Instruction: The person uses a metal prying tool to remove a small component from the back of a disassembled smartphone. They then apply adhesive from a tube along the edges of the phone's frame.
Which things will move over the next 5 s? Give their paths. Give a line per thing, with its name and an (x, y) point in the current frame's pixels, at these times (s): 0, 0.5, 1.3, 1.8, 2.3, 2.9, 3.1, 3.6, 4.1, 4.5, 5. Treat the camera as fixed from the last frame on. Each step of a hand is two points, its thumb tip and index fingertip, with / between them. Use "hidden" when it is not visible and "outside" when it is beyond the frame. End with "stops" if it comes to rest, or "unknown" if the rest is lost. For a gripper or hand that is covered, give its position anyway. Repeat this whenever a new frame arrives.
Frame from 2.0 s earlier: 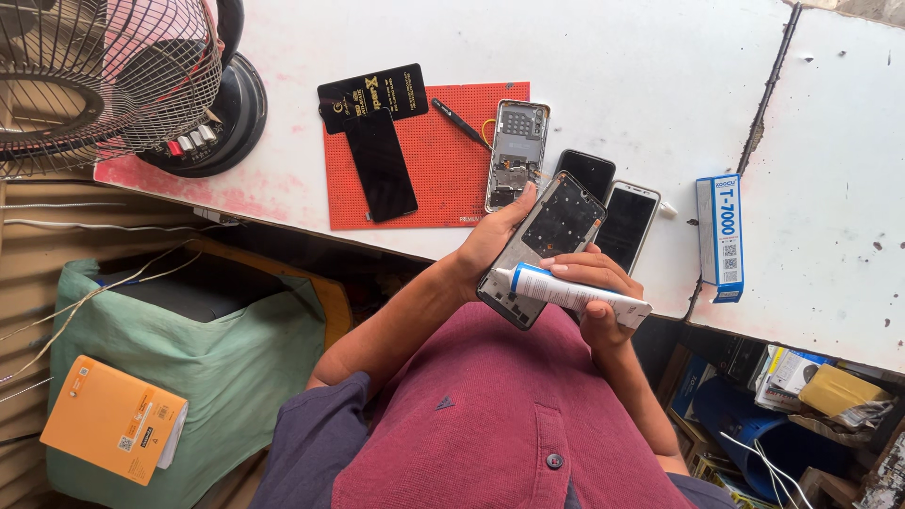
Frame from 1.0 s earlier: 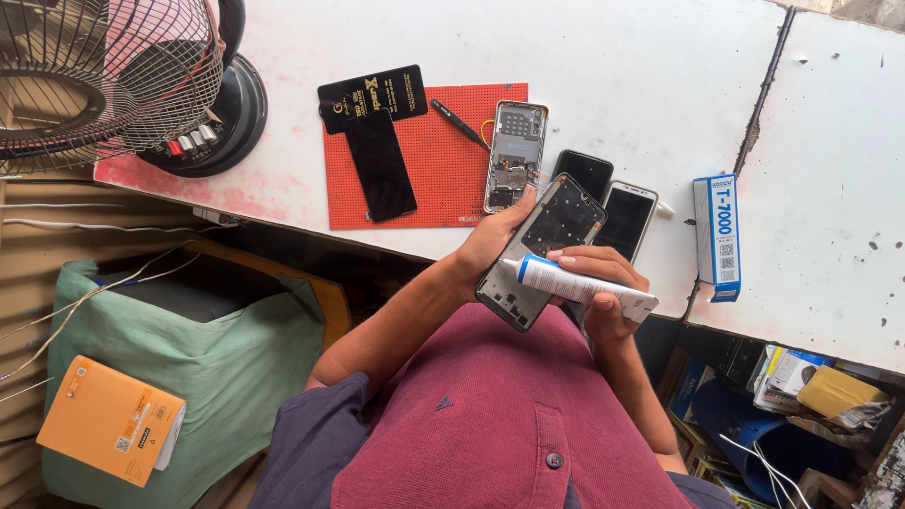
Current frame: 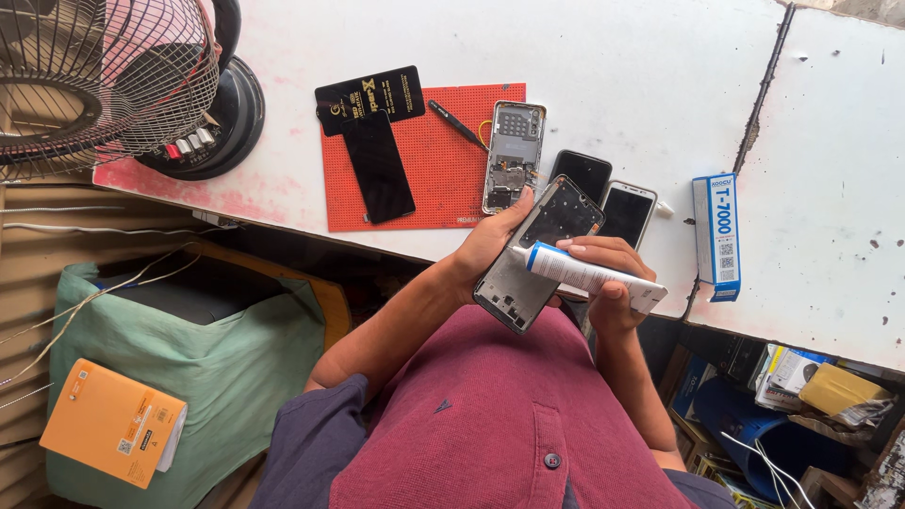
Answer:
white and blue adhesive tube: (590, 276) (595, 272) (599, 267) (606, 258) (611, 253) (604, 259) (607, 257) (614, 246) (622, 242) (624, 241) (629, 238)
right hand: (618, 291)/(576, 253) (618, 287)/(582, 248) (623, 282)/(587, 241) (636, 270)/(597, 234) (639, 260)/(603, 229) (631, 269)/(594, 233) (637, 268)/(600, 232) (644, 255)/(609, 223) (648, 249)/(615, 217) stops

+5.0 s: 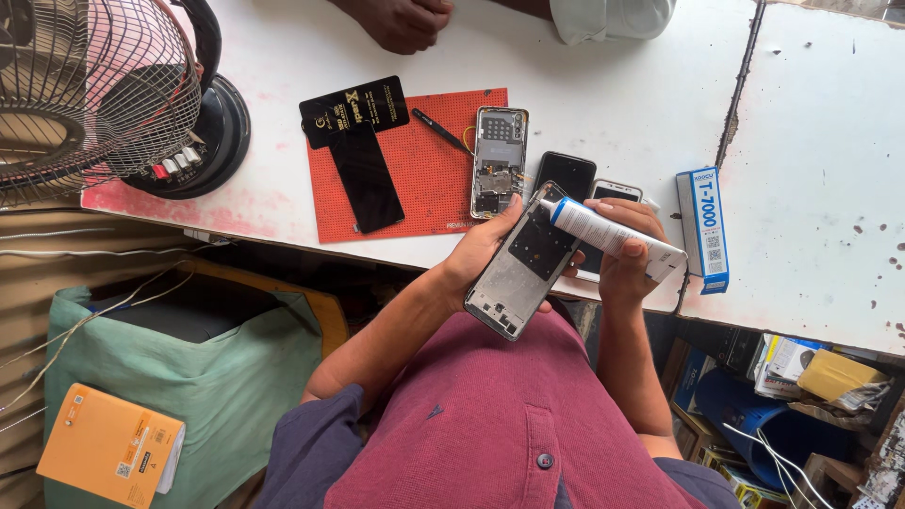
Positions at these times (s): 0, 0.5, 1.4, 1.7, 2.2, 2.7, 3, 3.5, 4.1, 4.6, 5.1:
black and silver phone frame: (525, 260) (527, 262) (526, 263) (527, 261) (492, 204) (455, 196) (445, 211) (454, 217) (488, 206) (523, 215) (656, 153)
white and blue adhesive tube: (614, 236) (618, 232) (619, 223) (649, 207) (625, 220) (605, 213) (594, 200) (573, 213) (553, 190) (581, 197) (630, 197)
left hand: (511, 195)/(574, 225) (514, 195)/(576, 229) (511, 196)/(571, 226) (511, 192)/(577, 223) (447, 149)/(521, 153) (401, 153)/(477, 144) (395, 174)/(463, 160) (390, 191)/(454, 161) (419, 188)/(497, 156) (353, 219)/(387, 169) outside
right hand: (634, 244)/(602, 212) (639, 241)/(607, 207) (646, 233)/(616, 198) (689, 210)/(649, 186) (661, 213)/(623, 192) (633, 218)/(608, 198) (631, 211)/(610, 191) (585, 206)/(568, 175) (544, 221)/(549, 175) (553, 219)/(579, 161) outside

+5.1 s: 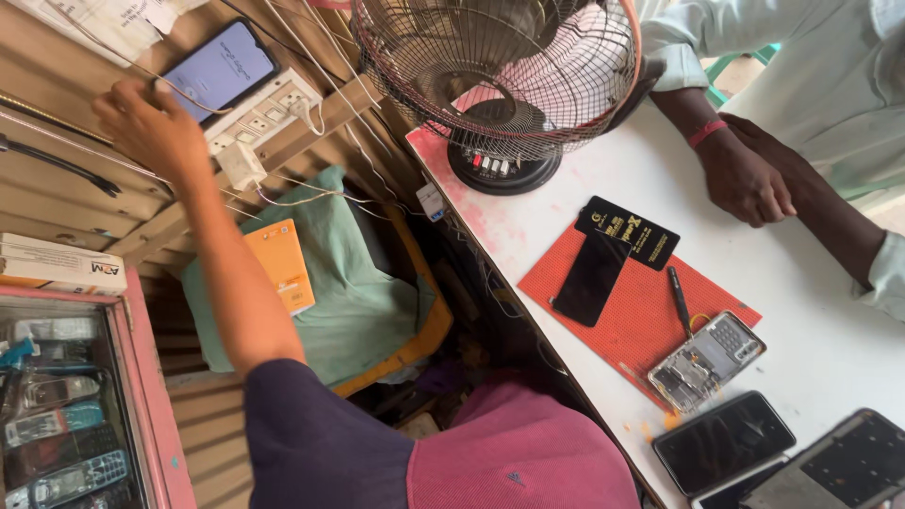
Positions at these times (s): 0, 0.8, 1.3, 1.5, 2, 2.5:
black and silver phone frame: (837, 476) (821, 480) (817, 472) (820, 493) outside outside
white and blue adhesive tube: (794, 483) outside outside outside outside outside
smartphone with lit purple screen: (216, 75) (174, 127) (359, 189) (534, 184) (606, 140) (629, 79)
left hand: (153, 72)/(129, 67) (150, 157)/(146, 160) (340, 237)/(323, 215) (484, 199)/(481, 189) (574, 146)/(569, 146) (614, 85)/(604, 86)
right hand: (830, 238)/(800, 231) outside/(856, 484) outside outside outside outside

